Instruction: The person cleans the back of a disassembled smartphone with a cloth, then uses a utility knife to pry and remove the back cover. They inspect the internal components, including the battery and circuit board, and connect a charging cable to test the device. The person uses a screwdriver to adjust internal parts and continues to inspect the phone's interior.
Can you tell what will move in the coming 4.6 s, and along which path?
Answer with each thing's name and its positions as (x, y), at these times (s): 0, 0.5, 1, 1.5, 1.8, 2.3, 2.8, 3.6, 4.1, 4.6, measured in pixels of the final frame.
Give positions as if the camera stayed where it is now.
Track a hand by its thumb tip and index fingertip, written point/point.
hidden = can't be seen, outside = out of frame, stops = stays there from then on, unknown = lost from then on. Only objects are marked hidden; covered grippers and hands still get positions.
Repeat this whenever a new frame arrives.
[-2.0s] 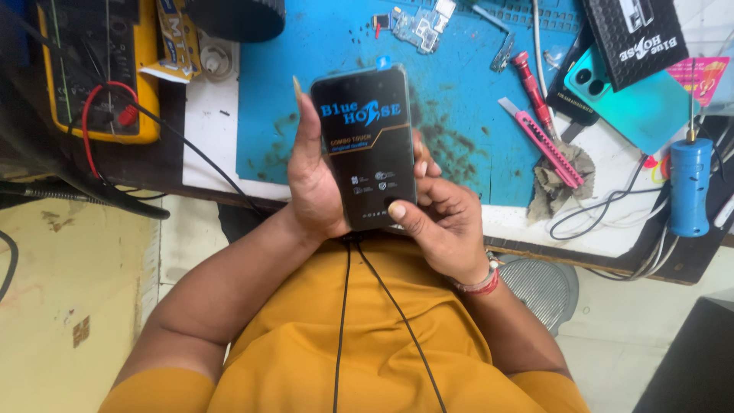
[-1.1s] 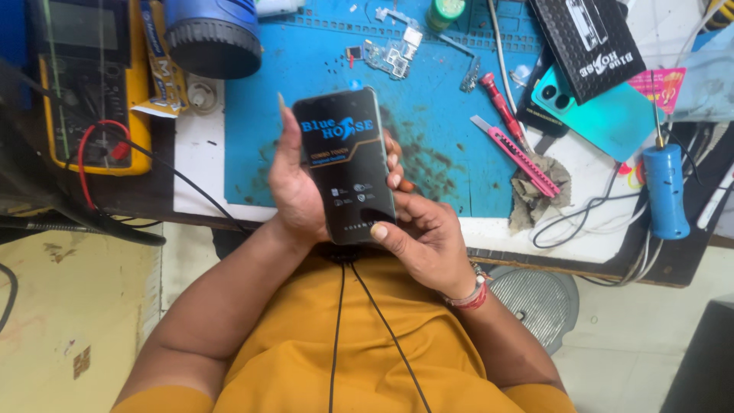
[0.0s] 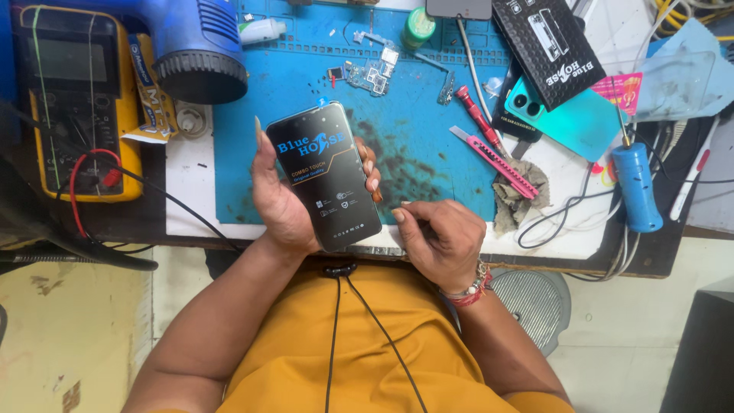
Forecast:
smartphone with Blue Horse screen film and open back: (323, 176) (324, 176) (326, 178) (324, 183) (322, 184) (323, 185) (339, 180) (337, 175) (334, 173) (327, 168)
left hand: (249, 135)/(346, 141) (250, 131)/(349, 143) (253, 135)/(350, 145) (252, 142)/(353, 160) (251, 144)/(352, 161) (252, 144)/(353, 159) (264, 137)/(372, 161) (310, 163)/(373, 144) (319, 161)/(372, 132) (288, 153)/(361, 132)
right hand: (399, 210)/(407, 211) (398, 210)/(407, 210) (398, 211)/(408, 210) (400, 208)/(409, 210) (400, 209)/(410, 211) (401, 210)/(410, 212) (406, 213)/(415, 216) (555, 201)/(568, 192) (475, 60)/(480, 54) unknown

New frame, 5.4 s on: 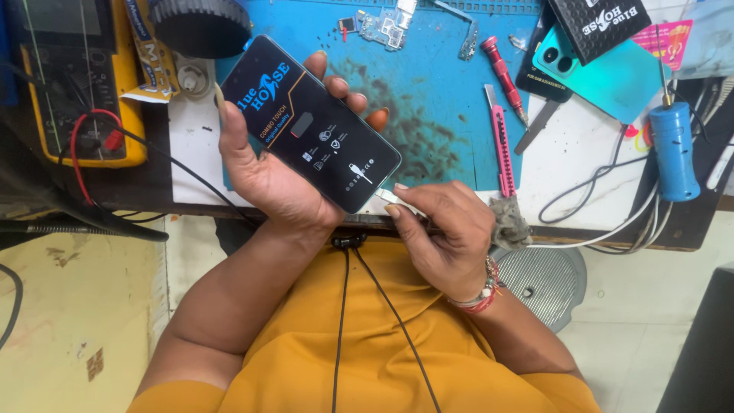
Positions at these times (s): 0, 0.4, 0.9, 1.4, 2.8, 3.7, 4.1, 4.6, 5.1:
smartphone with Blue Horse screen film and open back: (310, 124) (307, 126) (302, 127) (296, 124) (312, 139) (352, 158) (379, 130) (388, 119) (347, 130)
white charging cable: (545, 245) (543, 244) (544, 246) (565, 246) (575, 253) (554, 256) (558, 257) (573, 264) (528, 268)
left hand: (220, 106)/(316, 66) (219, 117)/(313, 77) (232, 133)/(320, 89) (225, 128)/(310, 77) (298, 119)/(312, 73) (355, 148)/(378, 103) (389, 164)/(405, 139) (396, 174)/(410, 166) (359, 181)/(371, 171)
right hand: (390, 208)/(400, 190) (391, 206)/(400, 191) (384, 204)/(393, 191) (467, 204)/(456, 169) (439, 173)/(414, 160) (415, 196)/(400, 181) (434, 185)/(422, 166) (481, 178)/(480, 136) (479, 195)/(455, 141)

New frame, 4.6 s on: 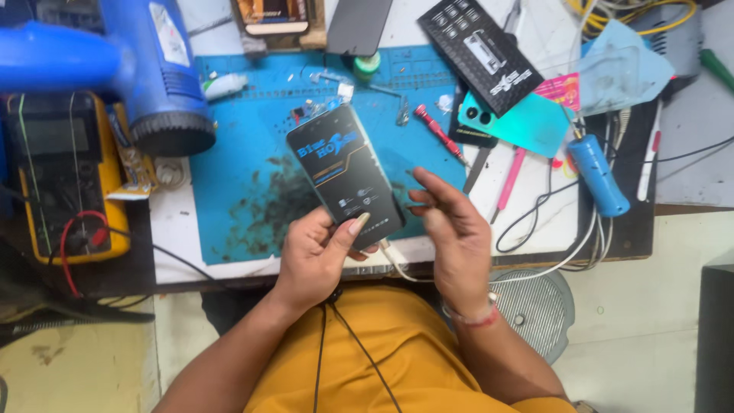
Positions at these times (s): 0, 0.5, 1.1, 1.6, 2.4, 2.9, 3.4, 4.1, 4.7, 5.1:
smartphone with Blue Horse screen film and open back: (345, 177) (315, 189) (334, 166) (332, 166) (351, 212) (351, 207) (351, 209) (357, 188) (313, 167) (312, 170)
white charging cable: (516, 278) (491, 289) (555, 273) (540, 278) (524, 294) (511, 285) (506, 281) (517, 282) (515, 285) (516, 291)
left hand: (358, 221)/(370, 213) (332, 232)/(342, 222) (343, 210)/(352, 199) (342, 211)/(353, 199) (339, 225)/(345, 210) (337, 220)/(346, 208) (325, 207)/(340, 198) (364, 226)/(374, 210) (338, 206)/(341, 200) (332, 201)/(335, 196)
right hand: (428, 215)/(423, 180) (424, 230)/(401, 188) (599, 308)/(560, 183) (544, 252)/(497, 152) (385, 247)/(378, 236) (389, 235)/(380, 223) (392, 233)/(382, 223) (396, 217)/(386, 206) (396, 228)/(399, 219) (393, 224)/(399, 212)

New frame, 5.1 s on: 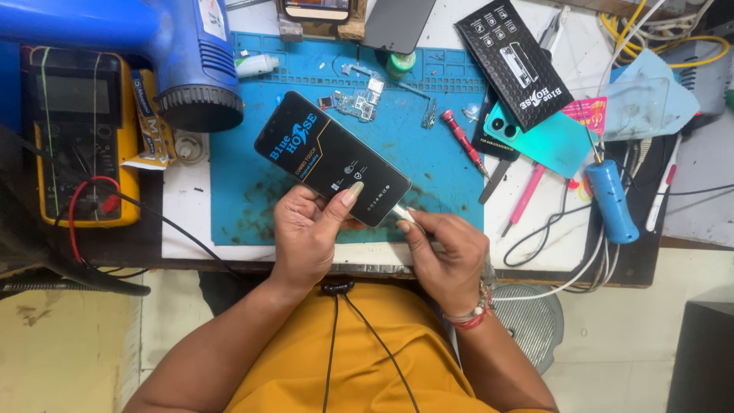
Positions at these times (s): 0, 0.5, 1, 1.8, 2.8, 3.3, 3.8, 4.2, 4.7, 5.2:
smartphone with Blue Horse screen film and open back: (333, 158) (324, 152) (327, 157) (328, 159) (353, 171) (350, 174) (351, 176) (354, 178) (397, 152) (356, 185)
white charging cable: (522, 298) (539, 291) (530, 294) (445, 262) (520, 290) (509, 282) (504, 278) (503, 280) (460, 284) (492, 289)
crumpled grey cloth: (487, 270) (487, 270) (487, 270) (470, 264) (577, 48) stops
left hand: (349, 191)/(352, 186) (351, 192)/(354, 187) (351, 192)/(357, 188) (354, 199)/(356, 192) (372, 218)/(379, 206) (317, 169)/(330, 156) (321, 172)/(330, 158) (324, 175)/(332, 162) (223, 169)/(233, 148) (298, 198)/(295, 189)
right hand: (406, 221)/(413, 210) (453, 219)/(434, 190) (408, 209)/(415, 200) (467, 242)/(490, 233) (417, 200)/(407, 184) (414, 206)/(406, 193) (413, 209)/(405, 195) (406, 211)/(399, 199) (443, 179)/(447, 163) (426, 186)/(431, 166)

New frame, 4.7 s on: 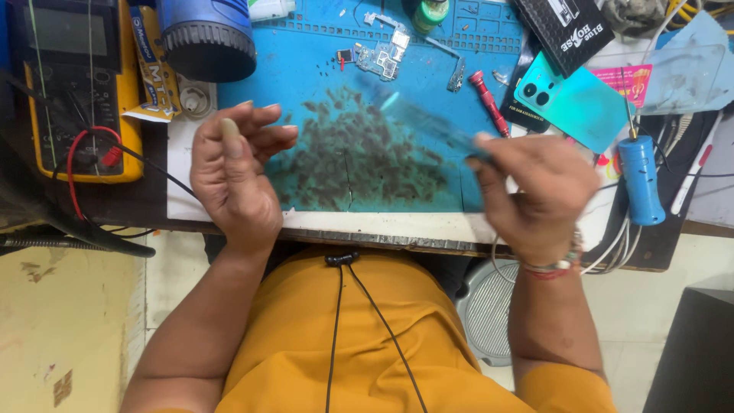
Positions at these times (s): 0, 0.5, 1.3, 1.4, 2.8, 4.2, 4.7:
smartphone with Blue Horse screen film and open back: (430, 124) (384, 160) stops
white charging cable: (502, 273) (536, 292) stops
red precision screwdriver: (489, 103) (489, 103) (497, 126) (484, 105) (447, 160) (484, 149) (479, 155)
left hand: (236, 134)/(247, 111) (317, 170)/(314, 159) (394, 195)/(389, 181) (393, 198)/(388, 181) (382, 178)/(377, 165) (405, 199)/(393, 172) (405, 199)/(394, 173)
right hand: (474, 156)/(482, 139) (452, 163)/(460, 141) (461, 132)/(470, 125) (464, 104)/(485, 87) (431, 165)/(486, 138) (484, 151)/(511, 124) (469, 159)/(507, 163)

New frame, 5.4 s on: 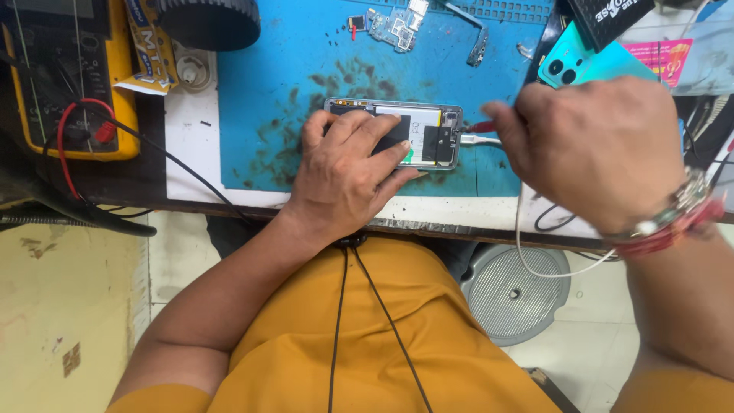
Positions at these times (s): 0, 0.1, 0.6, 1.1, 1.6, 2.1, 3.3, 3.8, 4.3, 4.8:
red precision screwdriver: (483, 126) (486, 128) (481, 123) (491, 124) (519, 167) (683, 276) (485, 185) (424, 194) (440, 221) hidden
left hand: (412, 177)/(400, 149) (411, 177)/(400, 149) (410, 173)/(401, 144) (414, 172)/(403, 147) (416, 178)/(407, 150) (415, 177)/(405, 143) (312, 219)/(305, 190) outside (121, 168)/(106, 146) (402, 241)/(403, 221)
right hand: (496, 122)/(535, 134) (484, 130)/(518, 128) (486, 121)/(526, 125) (493, 119)/(535, 138) (546, 158)/(525, 151) (724, 291)/(711, 235) (472, 182)/(464, 168) (408, 185)/(413, 180) (401, 211)/(415, 183) (682, 161)/(708, 135)

